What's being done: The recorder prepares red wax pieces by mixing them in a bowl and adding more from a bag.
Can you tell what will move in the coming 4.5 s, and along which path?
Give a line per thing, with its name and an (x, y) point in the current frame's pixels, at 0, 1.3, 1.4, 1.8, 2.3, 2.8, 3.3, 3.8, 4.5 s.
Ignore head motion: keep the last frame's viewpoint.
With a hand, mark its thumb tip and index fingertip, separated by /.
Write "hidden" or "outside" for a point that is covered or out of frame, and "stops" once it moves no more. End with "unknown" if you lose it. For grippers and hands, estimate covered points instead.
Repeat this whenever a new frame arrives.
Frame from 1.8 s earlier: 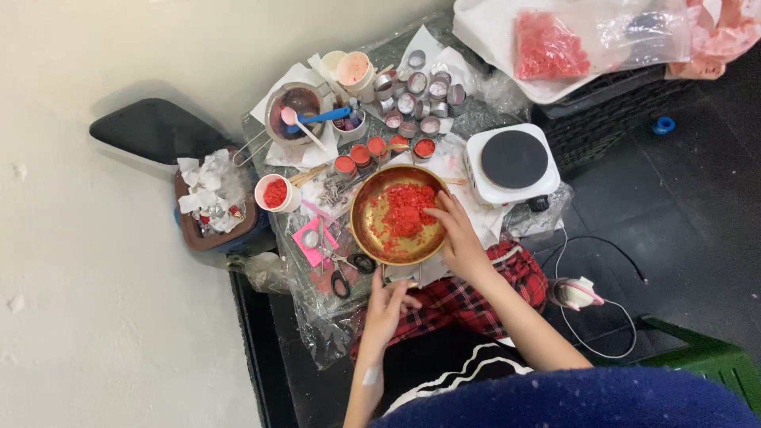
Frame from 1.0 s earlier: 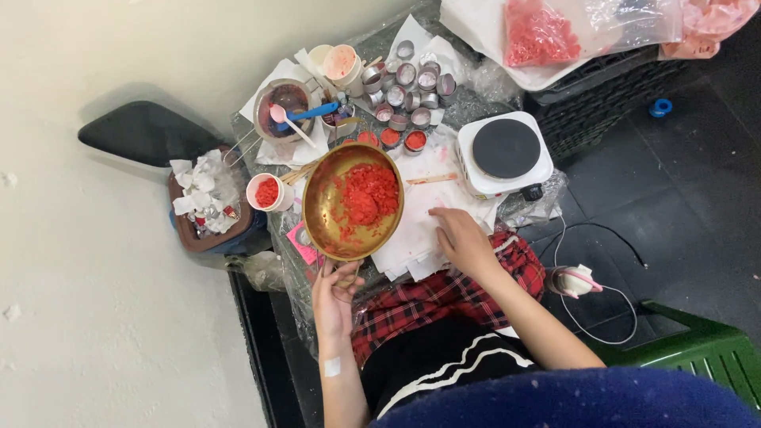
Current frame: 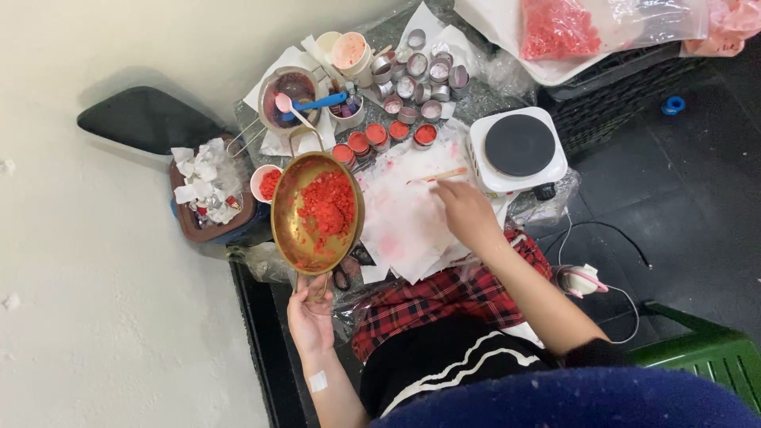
gold two-handled pan: (317, 214) (304, 237) (307, 236) (321, 227) (387, 191) (388, 205) (385, 208) stops
large lump of red wax: (331, 219) (317, 241) (320, 240) (333, 231) (393, 198) (394, 212) (391, 214) stops
left hand: (301, 290)/(307, 266) (292, 316)/(295, 289) (294, 315)/(297, 288) (305, 305)/(309, 281) (346, 263)/(351, 239) (350, 275)/(354, 253) (346, 279)/(352, 256) stops
right hand: (450, 203)/(436, 189) (388, 227)/(391, 189) (388, 212)/(396, 174) (401, 214)/(407, 177) (461, 218)/(456, 205) (490, 206)/(498, 182) (472, 222)/(478, 210) (478, 214)/(489, 206) (453, 226)/(459, 218)

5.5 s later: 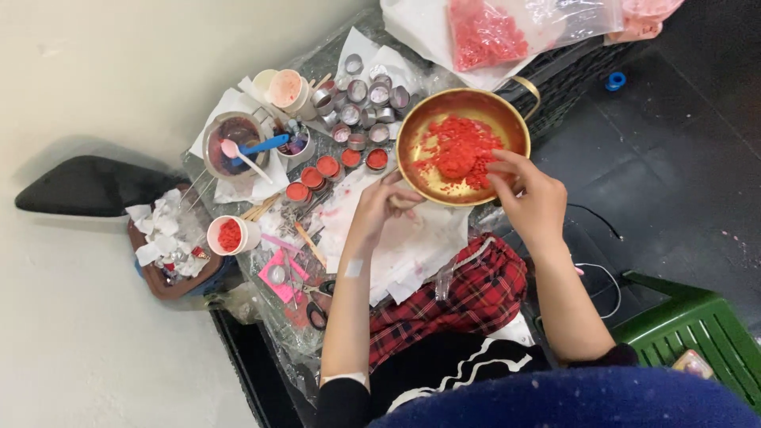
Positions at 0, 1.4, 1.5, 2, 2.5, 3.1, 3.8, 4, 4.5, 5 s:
large lump of red wax: (455, 159) (455, 144) stops
left hand: (389, 184)/(410, 186) (380, 271)/(375, 263) (380, 268)/(372, 254) (524, 178)/(525, 133) (378, 178)/(365, 157) (391, 232)/(370, 211) stops
right hand: (491, 176)/(496, 152) (475, 165)/(483, 116) (492, 147)/(482, 113) (533, 136)/(478, 118) (506, 197)/(530, 184) (504, 189)/(522, 176) (488, 197)/(512, 181) (490, 195)/(512, 180) (494, 193)/(514, 183) (476, 156)/(474, 135)

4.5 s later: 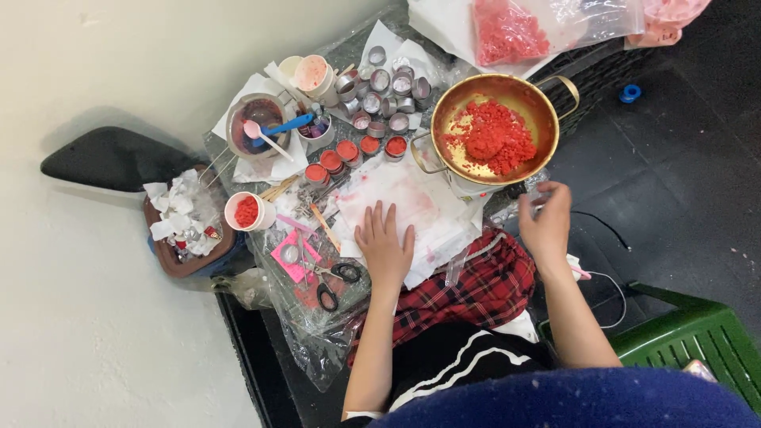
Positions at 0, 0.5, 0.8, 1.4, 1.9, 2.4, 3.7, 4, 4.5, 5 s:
large lump of red wax: (483, 144) (483, 144) (481, 143) (481, 136) (491, 133) (490, 132) (496, 133) (498, 128) (497, 125) (498, 121)
left hand: (412, 228)/(391, 205) (411, 229)/(392, 207) (410, 231)/(391, 208) (409, 207)/(401, 190) (484, 148)/(485, 116) (479, 147)/(475, 126) (486, 147)/(487, 120) (491, 143)/(493, 111) (490, 139)/(488, 112) (483, 139)/(487, 109)
right hand: (521, 196)/(542, 188) (508, 156)/(509, 135) (491, 158)/(484, 133) (487, 139)/(490, 123) (492, 147)/(495, 118) (486, 149)/(498, 121) (497, 145)/(505, 122) (500, 150)/(505, 114) (503, 139)/(502, 113) (504, 133)/(507, 105)

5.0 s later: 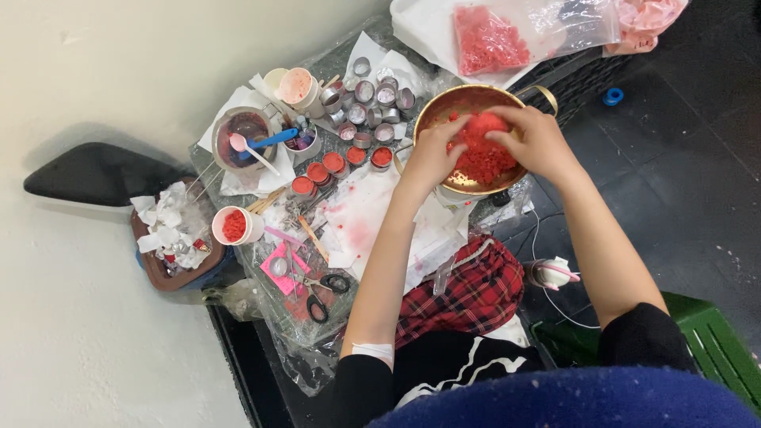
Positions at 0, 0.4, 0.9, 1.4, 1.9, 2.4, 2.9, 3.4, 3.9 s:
left hand: (469, 145)/(471, 116) (479, 147)/(469, 125) (483, 153)/(475, 112) (485, 154)/(486, 120) (476, 150)/(473, 119) (483, 152)/(470, 127) (479, 145)/(473, 125) stops

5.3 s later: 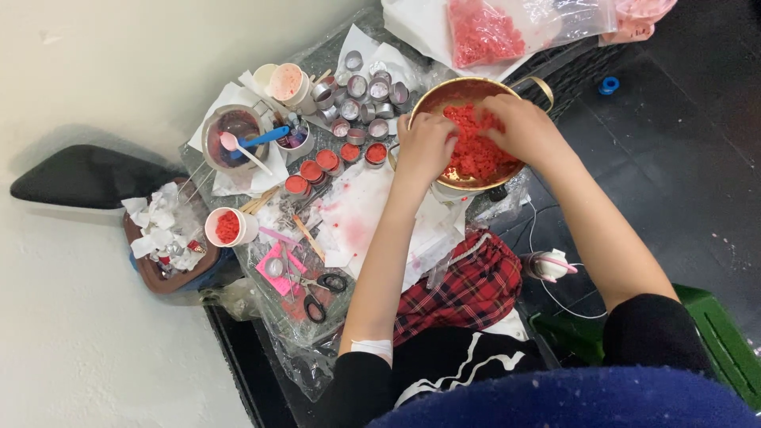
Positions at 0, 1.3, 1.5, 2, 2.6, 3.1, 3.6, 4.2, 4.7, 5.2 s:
left hand: (455, 140)/(457, 134) (475, 131)/(455, 106) (504, 136)/(502, 101) (534, 133)/(529, 90) (487, 125)/(470, 104) (326, 236)/(326, 222) (341, 230)/(338, 228) (343, 232)/(337, 230) (438, 170)/(435, 156) (332, 236)/(328, 229)
right hand: (479, 134)/(480, 115) (523, 82)/(474, 104) (514, 92)/(484, 96) (519, 92)/(480, 95) (528, 109)/(489, 105) (405, 211)/(401, 204) (385, 239)/(386, 239) (410, 222)/(404, 204) (481, 162)/(480, 148) (382, 245)/(380, 242)

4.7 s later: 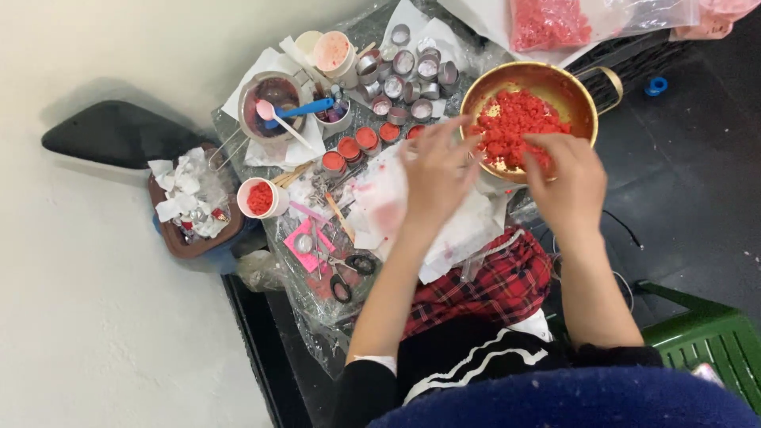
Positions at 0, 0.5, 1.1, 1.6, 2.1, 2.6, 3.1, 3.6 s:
left hand: (480, 158)/(479, 142) (354, 211)/(351, 204) (365, 209)/(360, 208) (359, 213)/(354, 211) (356, 208)/(350, 204) (500, 144)/(496, 130) (340, 203)/(335, 199) (348, 243)/(344, 237)
right hand: (528, 154)/(530, 139) (405, 227)/(403, 224) (391, 235)/(394, 230) (385, 235)/(387, 231) (392, 234)/(393, 226) (553, 121)/(555, 113) (393, 242)/(394, 238) (383, 247)/(381, 243)

